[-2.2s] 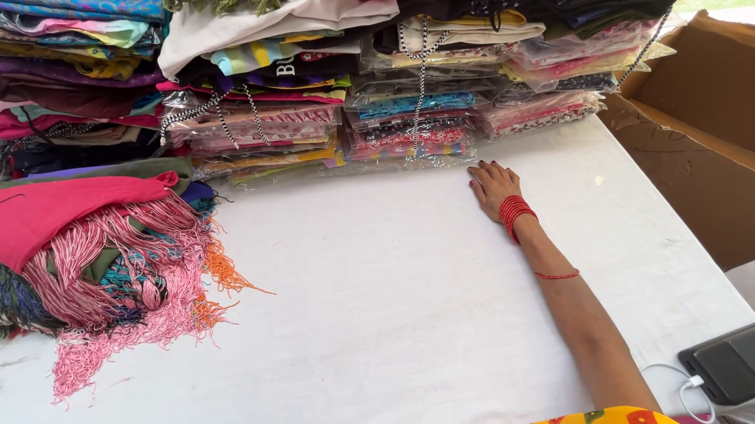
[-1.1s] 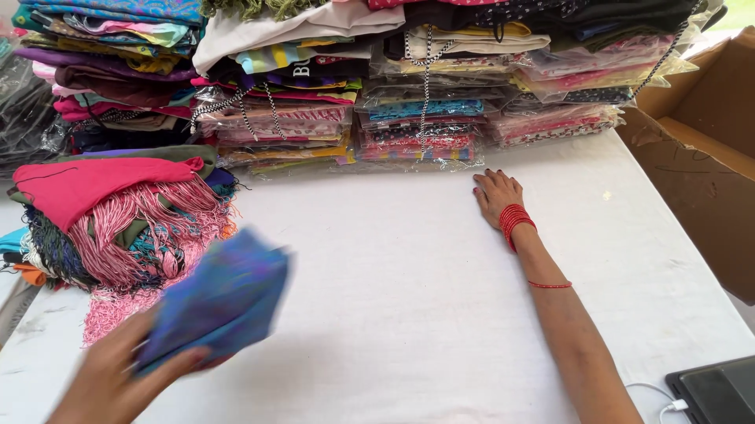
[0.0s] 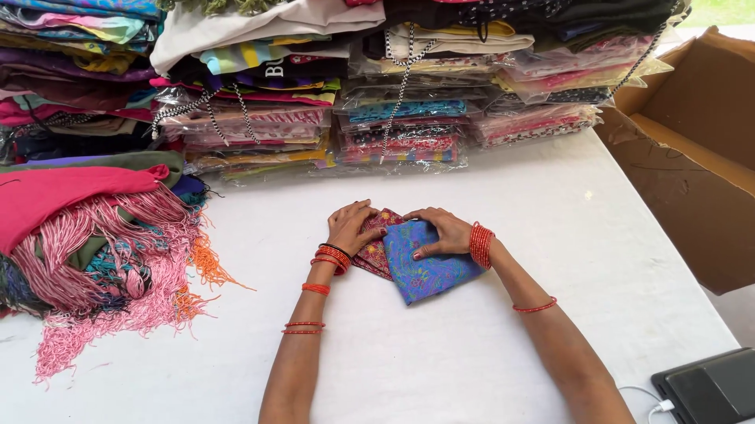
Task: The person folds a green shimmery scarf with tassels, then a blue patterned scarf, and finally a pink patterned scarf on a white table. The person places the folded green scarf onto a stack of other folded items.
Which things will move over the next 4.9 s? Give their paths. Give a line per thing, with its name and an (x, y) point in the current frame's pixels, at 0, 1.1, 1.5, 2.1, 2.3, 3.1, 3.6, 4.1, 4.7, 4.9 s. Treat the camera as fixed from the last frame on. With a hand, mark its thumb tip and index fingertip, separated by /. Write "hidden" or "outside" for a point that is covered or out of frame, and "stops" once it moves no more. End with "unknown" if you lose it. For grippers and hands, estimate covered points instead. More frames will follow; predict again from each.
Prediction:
blue patterned scarf: (429, 261) (446, 203) (470, 165) (403, 227) (402, 225) (396, 205) (403, 206) (405, 228) stops
pink patterned folded scarf: (377, 244) (253, 292) (214, 295) stops
left hand: (384, 232)/(377, 209) (244, 284)/(244, 264) (308, 242)/(299, 217) (367, 224)/(357, 210) (377, 234)/(365, 216) (362, 222)/(341, 193) (350, 233)/(357, 223) (354, 222)/(347, 210) (358, 229)/(348, 223) (349, 220)/(344, 223)
right hand: (413, 260)/(403, 217) (463, 188)/(468, 181) (460, 169)/(465, 152) (448, 260)/(421, 231) (451, 252)/(432, 236) (410, 149)/(407, 151) (481, 167)/(480, 171) (460, 196)/(451, 185) (453, 203)/(450, 193) (476, 237)/(472, 229)

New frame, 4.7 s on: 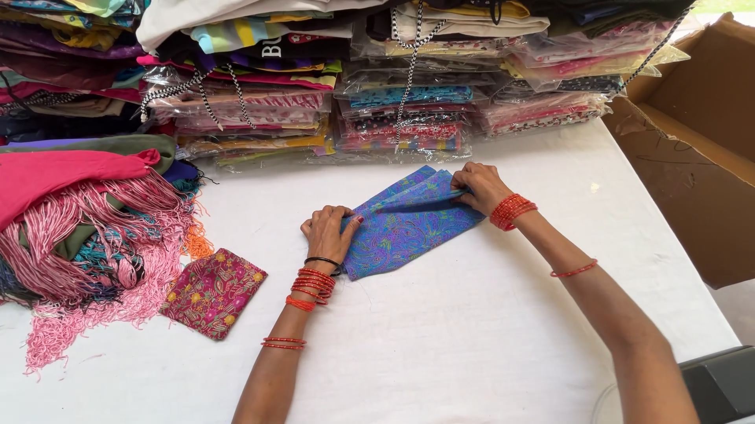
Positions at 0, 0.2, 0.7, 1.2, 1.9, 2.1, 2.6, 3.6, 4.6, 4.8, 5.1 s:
blue patterned scarf: (407, 225) (404, 224) (435, 238) (437, 244) (418, 226) (405, 236) (416, 211) (514, 264) (444, 239) (443, 242) (447, 245)
left hand: (362, 223)/(351, 216) (352, 214)/(347, 217) (416, 196)/(428, 184) (458, 197)/(446, 178) (349, 137)/(358, 129) (313, 134)/(321, 125) (266, 133)/(273, 120) (296, 394)/(317, 385) (293, 198)/(292, 195) (282, 194)/(282, 183) (346, 283)/(332, 257)
right hand: (459, 198)/(456, 188) (483, 234)/(480, 226) (523, 282)/(515, 272) (526, 279)/(518, 273) (537, 264)/(520, 256) (539, 259)/(526, 253) (589, 205)/(591, 197) outside (574, 174)/(566, 168) (597, 174)/(591, 167) (589, 238)/(588, 223)

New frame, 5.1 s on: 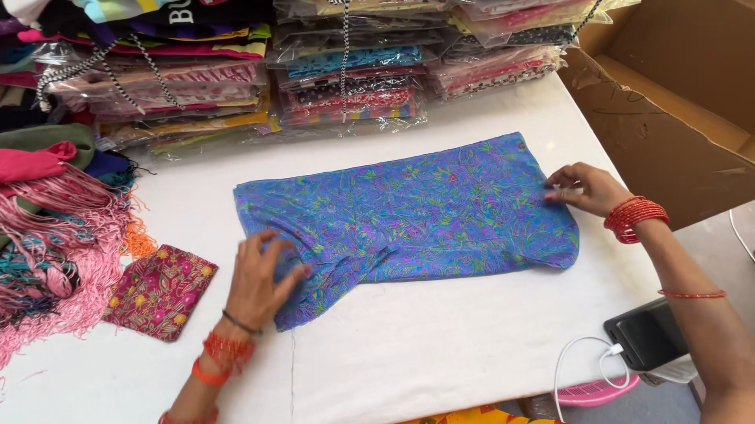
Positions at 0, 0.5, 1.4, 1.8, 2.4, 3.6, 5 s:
blue patterned scarf: (409, 220) (407, 232) (424, 229) (423, 229) (414, 241) (414, 231) (413, 233)
left hand: (307, 270)/(289, 245) (283, 321)/(288, 309) (383, 239)/(387, 206) (321, 215)/(332, 189) (300, 234)/(305, 227) (291, 235)/(288, 221) (285, 231)/(277, 213)
right hand: (550, 199)/(550, 184) (565, 215)/(564, 209) (604, 101)/(604, 105) (593, 119)/(594, 121) (493, 167)/(486, 156) (315, 242)/(310, 243) (298, 243)/(288, 217)

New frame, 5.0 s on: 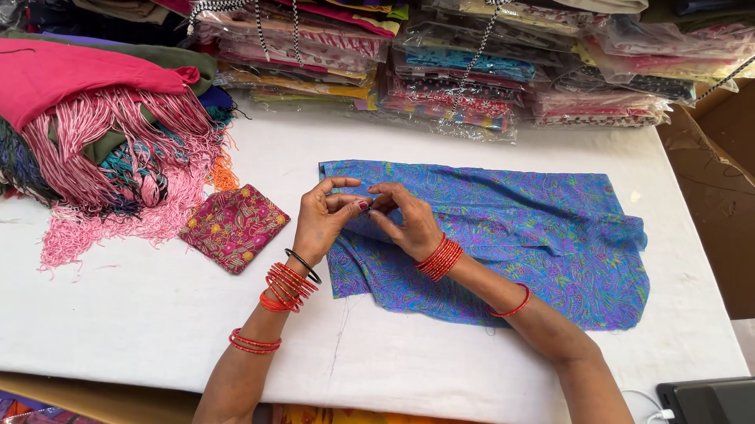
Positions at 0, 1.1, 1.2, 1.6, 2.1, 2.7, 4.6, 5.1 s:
blue patterned scarf: (486, 238) (461, 230) (460, 228) (469, 227) (470, 227) (471, 199) hidden hidden
left hand: (361, 202)/(357, 183) (297, 170)/(282, 163) (294, 166)/(279, 165) (283, 165)/(264, 161) (286, 166)/(276, 169) (282, 71)/(268, 63) unknown
right hand: (372, 216)/(372, 189) (556, 239)/(551, 197) (592, 244)/(584, 199) (633, 247)/(634, 208) (653, 234)/(648, 218) (678, 144)/(687, 139) unknown

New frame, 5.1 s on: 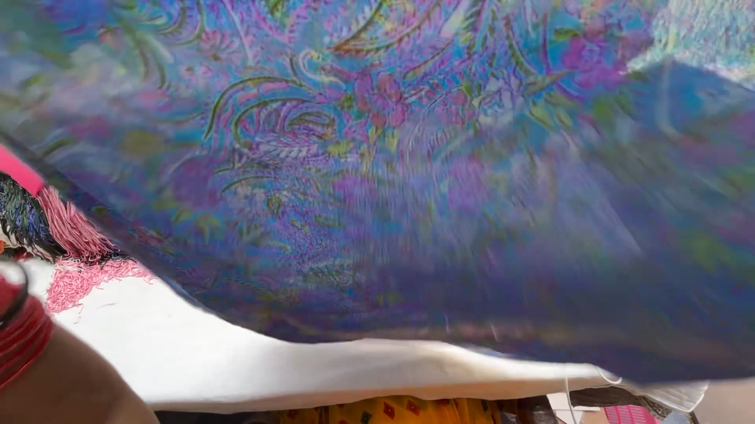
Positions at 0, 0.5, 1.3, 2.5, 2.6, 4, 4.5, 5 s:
blue patterned scarf: hidden (463, 220) (426, 225) (425, 207) (424, 208) (403, 272) (409, 276) (413, 275)

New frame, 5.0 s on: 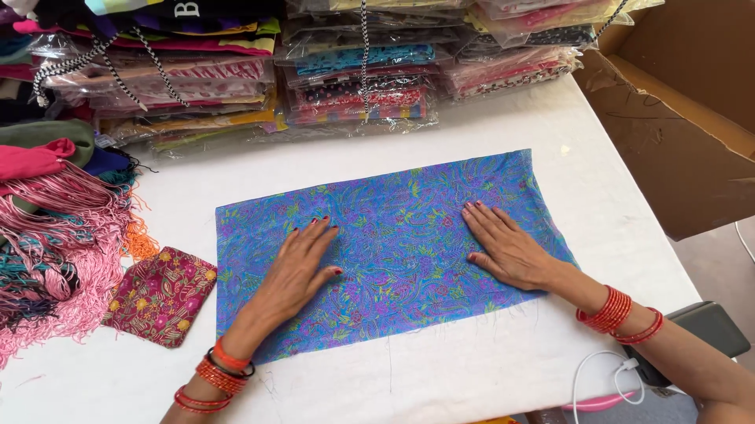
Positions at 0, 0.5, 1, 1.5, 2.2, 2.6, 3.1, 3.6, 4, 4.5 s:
blue patterned scarf: (387, 253) (389, 247) (391, 256) (389, 253) (392, 252) (398, 256) (393, 256) (388, 258) (357, 152) (367, 166)
left hand: (339, 270)/(333, 229) (348, 249)/(336, 206) (321, 214)/(315, 181) (260, 186)/(242, 162) (290, 319)/(273, 274) (268, 212)/(255, 186) (264, 207)/(258, 196) (248, 210)/(243, 200) (171, 101)/(165, 93) (191, 251)/(194, 235)
right hand: (470, 258)/(466, 212) (516, 201)/(541, 164) (477, 176)/(494, 146) (497, 172)/(519, 136) (532, 229)/(536, 191) (516, 169)/(534, 129) (504, 164)/(502, 148) (511, 153)/(512, 141) (516, 88)/(522, 77) (543, 123)/(544, 116)

